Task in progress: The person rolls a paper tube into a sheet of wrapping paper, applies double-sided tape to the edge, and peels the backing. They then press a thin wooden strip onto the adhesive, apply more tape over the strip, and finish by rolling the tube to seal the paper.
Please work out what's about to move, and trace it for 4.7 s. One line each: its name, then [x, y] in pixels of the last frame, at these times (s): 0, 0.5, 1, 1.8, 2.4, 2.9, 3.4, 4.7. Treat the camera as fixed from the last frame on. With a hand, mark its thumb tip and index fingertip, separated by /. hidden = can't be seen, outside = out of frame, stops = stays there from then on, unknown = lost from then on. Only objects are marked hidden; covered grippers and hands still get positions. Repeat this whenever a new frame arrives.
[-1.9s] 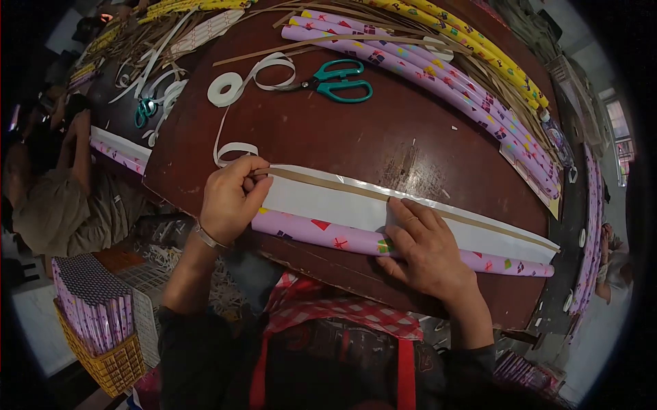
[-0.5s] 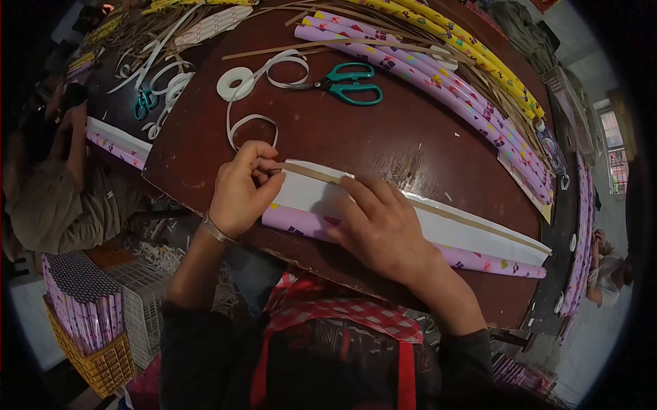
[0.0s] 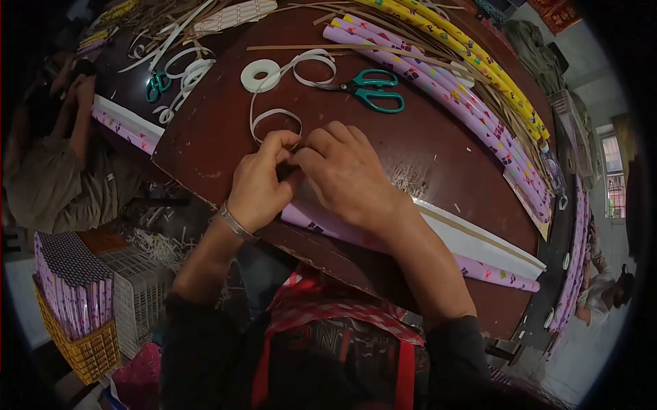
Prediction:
pink patterned wrapping paper roll: [372, 241] [372, 241] [372, 241] [396, 242] stops
thin brown wooden strip: [392, 193] [395, 195] [403, 195] [414, 199] stops
left hand: [297, 171]/[294, 139] [304, 184]/[306, 149] [310, 167]/[309, 160] [313, 163]/[309, 161] [311, 161]/[308, 161] [306, 160]/[304, 147] [304, 163]/[306, 137] [309, 154]/[305, 141]
right hand: [312, 173]/[303, 160] [318, 172]/[309, 161] [374, 142]/[369, 123] [390, 251]/[398, 216] [376, 244]/[381, 206] [373, 246]/[373, 206] [374, 247]/[375, 208] [375, 245]/[379, 209]

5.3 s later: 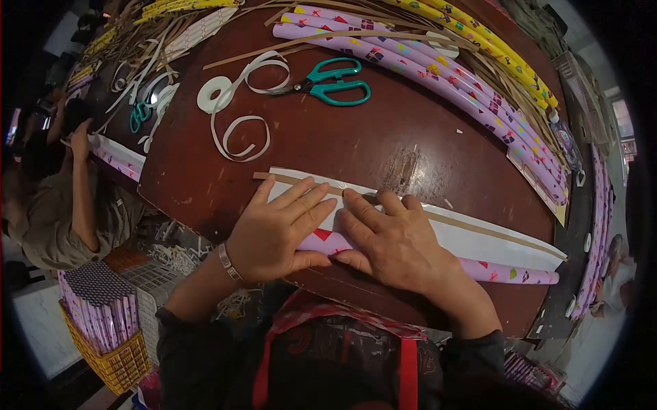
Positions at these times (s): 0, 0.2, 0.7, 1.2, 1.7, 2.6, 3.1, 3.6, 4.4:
pink patterned wrapping paper roll: [372, 249] [371, 250] [375, 250] [374, 249] [375, 250] [377, 251] [377, 252] [441, 262] [424, 262]
thin brown wooden strip: [382, 202] [381, 201] [385, 201] [384, 202] [386, 202] [385, 203] [386, 204] [423, 217] [423, 217]
left hand: [323, 264]/[326, 203] [291, 248]/[288, 188] [289, 207]/[282, 158] [281, 215]/[280, 166] [272, 212]/[279, 167] [257, 197]/[266, 165] [278, 200]/[291, 167] [322, 261]/[335, 234] [314, 252]/[333, 226]
right hand: [344, 258]/[350, 219] [345, 256]/[353, 217] [343, 256]/[352, 221] [344, 257]/[355, 218] [345, 257]/[357, 220] [345, 256]/[356, 221] [344, 257]/[354, 221] [342, 259]/[358, 226] [411, 273]/[421, 252]

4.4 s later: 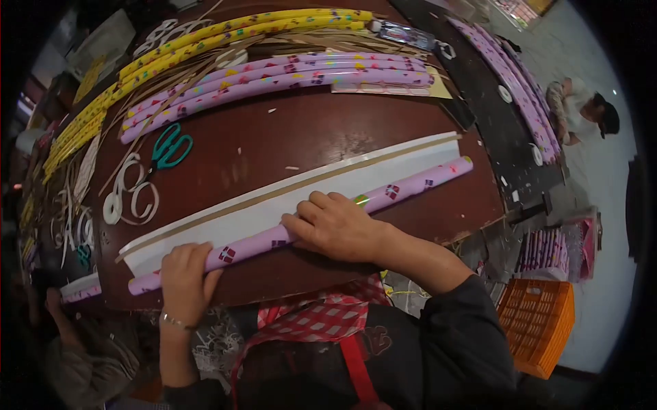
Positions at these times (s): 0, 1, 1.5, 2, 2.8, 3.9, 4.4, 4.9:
pink patterned wrapping paper roll: [303, 227] [299, 221] [287, 237] [287, 254] [306, 237] [245, 253] [249, 251] [249, 233]
left hand: [217, 274]/[208, 247] [214, 260]/[211, 237] [237, 269]/[217, 249] [237, 291]/[217, 269] [222, 279]/[203, 255] [217, 280]/[197, 259] [224, 278]/[208, 251] [214, 258]/[212, 236]
right hand: [300, 243]/[287, 221] [304, 220]/[305, 213] [311, 243]/[312, 223] [344, 250]/[344, 224] [346, 243]/[349, 215] [348, 241]/[344, 212] [350, 236]/[345, 207] [348, 219]/[339, 194]

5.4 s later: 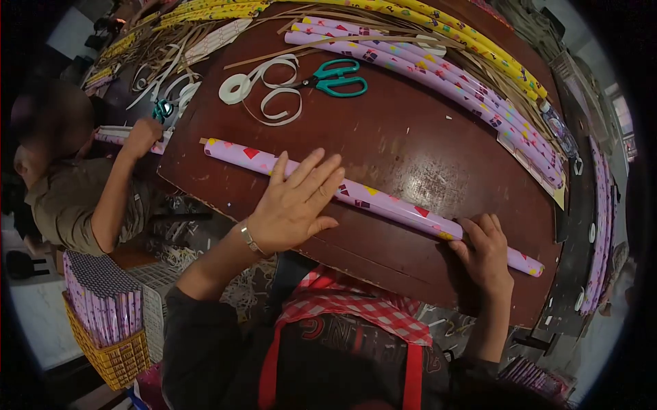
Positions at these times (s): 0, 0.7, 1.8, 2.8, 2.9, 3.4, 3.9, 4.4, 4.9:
pink patterned wrapping paper roll: [378, 202] [372, 200] [371, 197] [374, 197] [375, 197] [373, 197] [373, 195] [389, 201] [398, 205]
left hand: [328, 224]/[339, 172] [244, 172]/[242, 152] [242, 158]/[234, 151] [238, 155]/[241, 143] [239, 156]/[242, 142] [241, 173]/[244, 158] [243, 172]/[246, 152] [333, 184]/[330, 129] [366, 243]/[389, 207]

